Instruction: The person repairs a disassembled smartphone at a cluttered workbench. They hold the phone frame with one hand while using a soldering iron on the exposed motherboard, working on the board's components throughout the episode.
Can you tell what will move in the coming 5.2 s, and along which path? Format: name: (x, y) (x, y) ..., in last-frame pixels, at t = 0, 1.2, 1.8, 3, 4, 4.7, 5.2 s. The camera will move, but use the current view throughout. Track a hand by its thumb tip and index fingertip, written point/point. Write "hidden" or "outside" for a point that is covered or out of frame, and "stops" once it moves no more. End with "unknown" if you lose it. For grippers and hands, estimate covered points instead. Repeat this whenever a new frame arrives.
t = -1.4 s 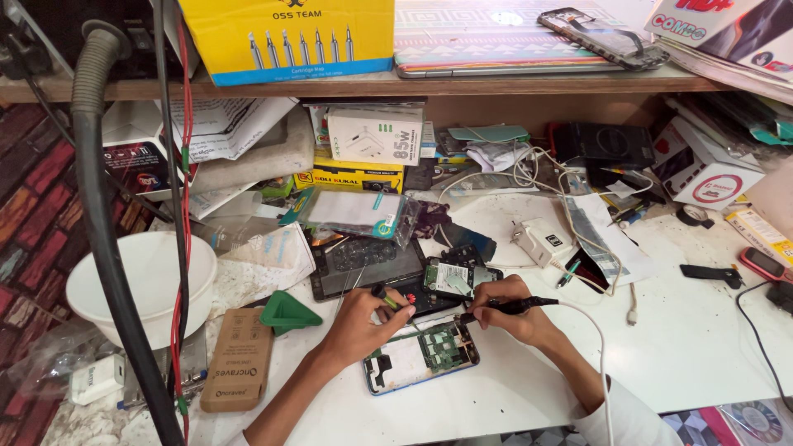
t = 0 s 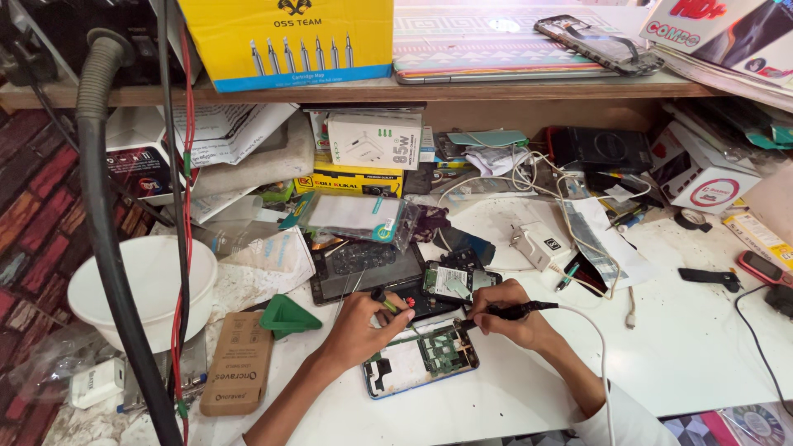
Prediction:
right hand: (484, 321)/(484, 324) (467, 324)/(474, 319) (458, 319)/(469, 327) (468, 320)/(481, 328) stops

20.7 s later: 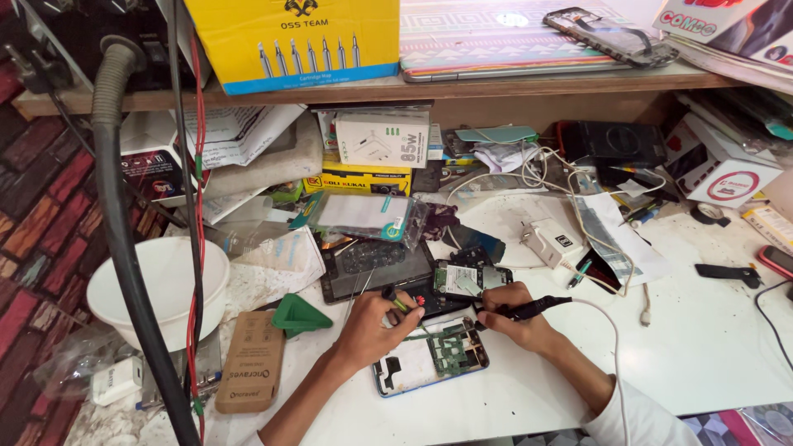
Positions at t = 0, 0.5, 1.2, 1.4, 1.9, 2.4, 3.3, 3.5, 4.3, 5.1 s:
black soldering iron with white cord: (528, 310) (527, 311) (512, 295) stops
right hand: (483, 316)/(507, 316) (482, 316)/(499, 318) (472, 319)/(477, 312) (472, 314)/(474, 308) (476, 304)/(481, 307) (477, 303)/(481, 306) (472, 310)/(480, 314) (471, 311)/(478, 315) (474, 307)/(486, 314) (472, 304)/(488, 313)

